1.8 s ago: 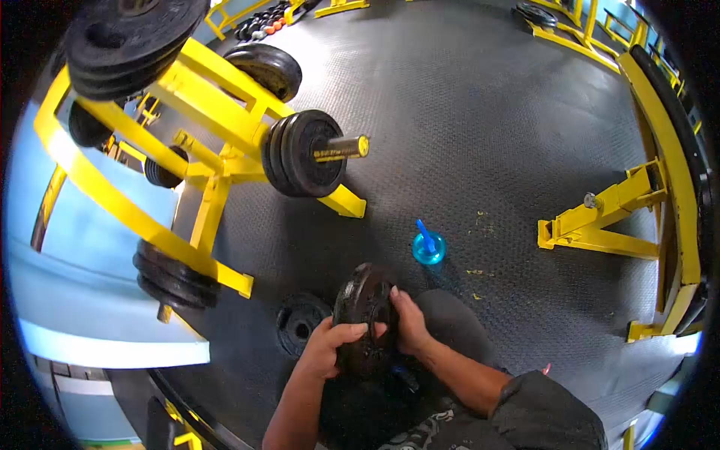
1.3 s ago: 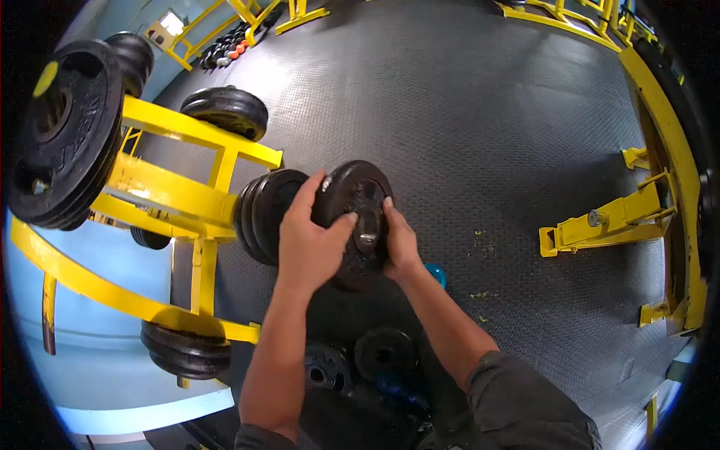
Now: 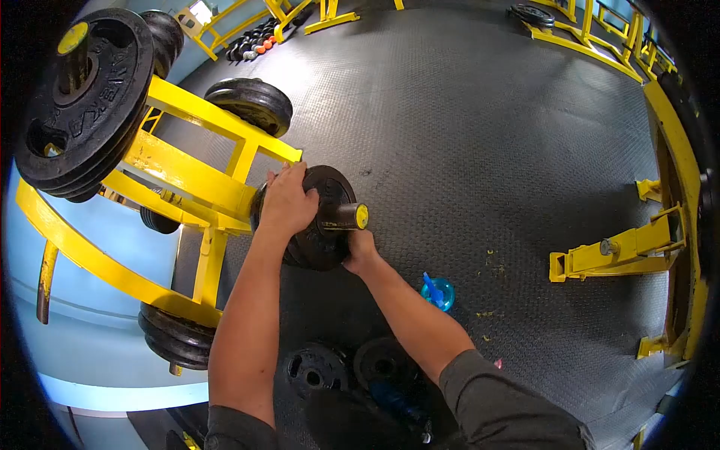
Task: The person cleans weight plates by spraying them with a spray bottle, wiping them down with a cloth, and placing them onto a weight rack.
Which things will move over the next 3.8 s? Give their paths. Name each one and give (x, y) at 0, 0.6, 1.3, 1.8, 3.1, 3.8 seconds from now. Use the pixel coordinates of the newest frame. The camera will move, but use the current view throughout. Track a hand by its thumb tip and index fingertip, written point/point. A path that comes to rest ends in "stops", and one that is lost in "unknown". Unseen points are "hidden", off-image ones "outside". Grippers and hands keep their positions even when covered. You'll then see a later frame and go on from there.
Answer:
blue spray bottle: (436, 292) (436, 292) (410, 329) (370, 406) (421, 312) (425, 313)
left hand: (311, 192)/(302, 164) (355, 374)/(341, 346) (352, 419)/(327, 390) (384, 447)/(364, 392) (329, 410)/(330, 397) (336, 416)/(341, 398)
right hand: (343, 215)/(327, 213) (402, 339)/(408, 332) (394, 332)/(395, 320) (332, 444)/(311, 392) (403, 322)/(394, 299) (382, 414)/(370, 404)

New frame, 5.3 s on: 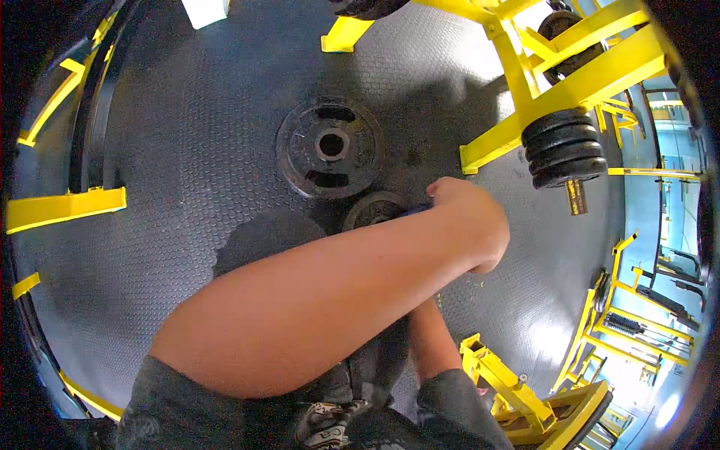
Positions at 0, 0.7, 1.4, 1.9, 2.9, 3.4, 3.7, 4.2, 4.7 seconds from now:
small black weight plate: (377, 219) (377, 219) (377, 219) (373, 222) (456, 270) (459, 292) (469, 313) (464, 301) (451, 288)
blue cloth: (414, 210) (357, 211) (391, 257) (423, 272) (422, 288) (472, 289) (479, 308) (422, 269) (424, 322)
left hand: (465, 256)/(464, 241) (466, 249)/(460, 236) (453, 247)/(446, 217) (359, 255)/(375, 233) (501, 241)/(491, 264) (491, 317)/(472, 308) (491, 360)/(469, 329) (489, 348)/(468, 312) (490, 314)/(465, 300)
right hand: (365, 194)/(371, 179) (342, 215)/(346, 198) (404, 263)/(402, 254) (444, 282)/(445, 272) (443, 347)/(491, 318) (485, 350)/(513, 313) (497, 382)/(535, 338) (440, 293)/(417, 270) (452, 362)/(465, 325)

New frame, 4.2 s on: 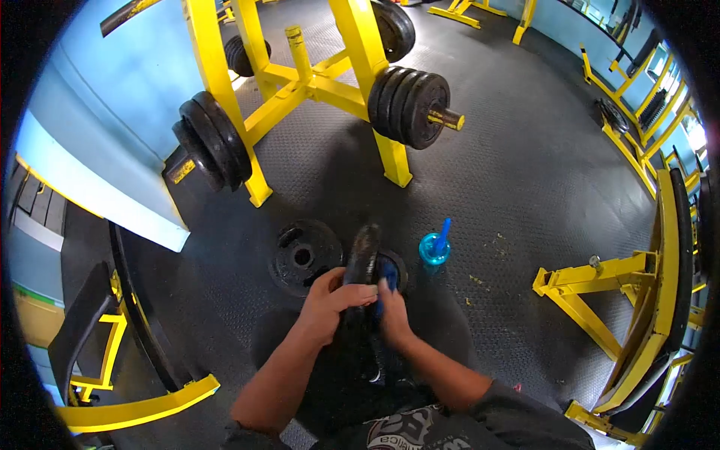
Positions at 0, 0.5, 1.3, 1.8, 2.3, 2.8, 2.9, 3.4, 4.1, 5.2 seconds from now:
small black weight plate: (360, 276) (352, 275) (341, 280) (351, 284) (364, 304) (370, 297) (372, 289) (393, 380) (479, 185) (456, 120)
blue cloth: (387, 277) (373, 306) (362, 322) (388, 287) (397, 238) (389, 276) stops
left hand: (367, 287)/(367, 278) (358, 270)/(363, 274) (333, 240)/(352, 249) (352, 291)/(361, 286) (384, 312)/(381, 309) (381, 312)/(380, 306) (385, 314)/(382, 304) (395, 367)/(391, 358) (477, 149)/(425, 157) (471, 99)/(458, 91)
right hand: (384, 281)/(370, 281) (356, 312)/(366, 287) (353, 346)/(352, 331) (383, 262)/(368, 260) (408, 220)/(391, 217) (382, 277)/(359, 282) (390, 272)/(368, 276) (447, 372)/(413, 378) (510, 199)/(488, 214) (460, 150)/(442, 151)

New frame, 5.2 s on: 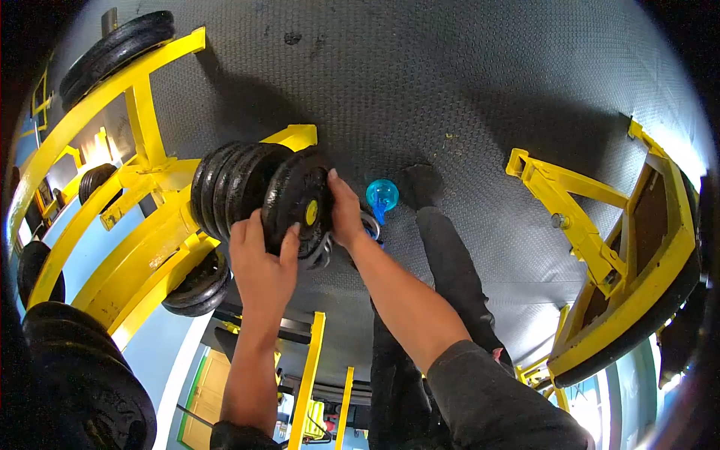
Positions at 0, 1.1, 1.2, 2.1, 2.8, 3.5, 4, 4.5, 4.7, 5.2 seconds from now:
small black weight plate: (302, 209) (283, 208) (283, 208) hidden hidden hidden hidden hidden hidden hidden
blue spray bottle: (381, 197) (381, 197) (381, 197) (381, 197) (368, 201) (402, 245) (350, 198) stops
blue cloth: (359, 241) (359, 241) (359, 241) (356, 257) (389, 290) (371, 300) (362, 295) (360, 287) (369, 243) (340, 229)
left hand: (294, 231)/(270, 217) (364, 303)/(323, 275) (388, 322)/(360, 296) (364, 287)/(356, 281) (385, 285)/(389, 281) (373, 297)/(368, 293) (366, 297)/(361, 290) (352, 295)/(358, 283) (353, 292)/(356, 288) (355, 296)/(362, 288)
right hand: (335, 174)/(317, 177) (351, 250)/(353, 243) (363, 275)/(367, 268) (362, 259)/(362, 248) (364, 215)/(345, 196) (383, 248)/(375, 234) (346, 210)/(338, 189) (367, 299)/(369, 281) (367, 246)/(368, 234) (347, 234)/(333, 224)

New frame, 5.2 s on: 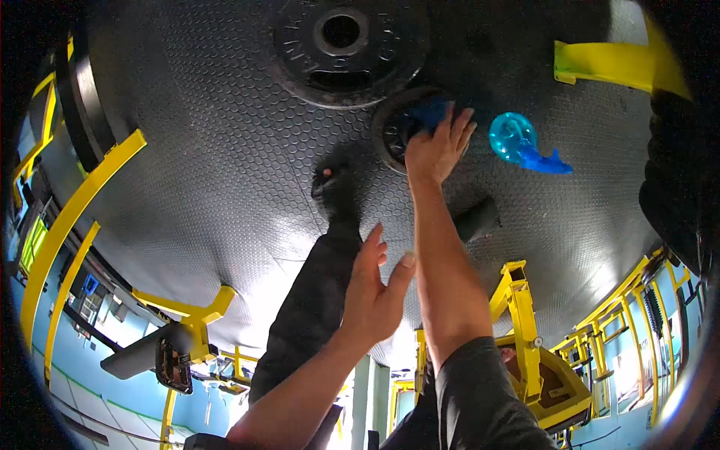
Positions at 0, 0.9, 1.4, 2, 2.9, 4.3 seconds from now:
blue cloth: (428, 117) (392, 134) (438, 118) (350, 213) (381, 69) outside
left hand: (408, 261)/(376, 234) (399, 264)/(375, 233) (400, 266)/(376, 233) (342, 243)/(313, 207) (373, 276)/(336, 226) (245, 187)/(234, 155)
right hand: (418, 131)/(435, 101) (395, 156)/(400, 131) (429, 137)/(445, 111) (367, 210)/(361, 202) (374, 87)/(410, 62) (322, 7)/outside

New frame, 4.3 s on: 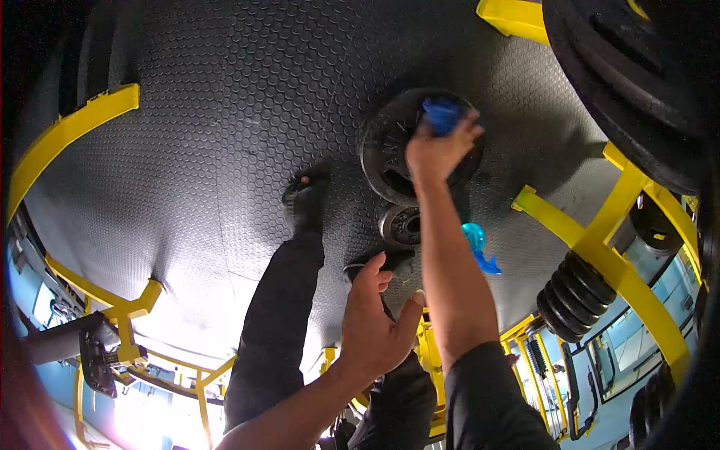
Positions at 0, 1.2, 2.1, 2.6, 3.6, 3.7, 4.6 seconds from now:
large black slotted weight plate: (419, 146) (419, 146) (420, 146) (432, 154) (456, 388) (440, 378) (459, 387)
blue cloth: (442, 116) (427, 186) (390, 332) (406, 333) (466, 334) (476, 400) (401, 312)
left hand: (417, 300)/(380, 259) (409, 306)/(375, 274) (393, 203)/(403, 186) (398, 209)/(409, 196) (476, 405)/(458, 382) (468, 409)/(440, 379) (467, 411)/(449, 406)
right hand: (430, 125)/(472, 118) (424, 197)/(439, 183) (401, 327)/(396, 325) (414, 328)/(407, 324) (466, 353)/(460, 324) (465, 416)/(480, 389) (402, 336)/(376, 319)

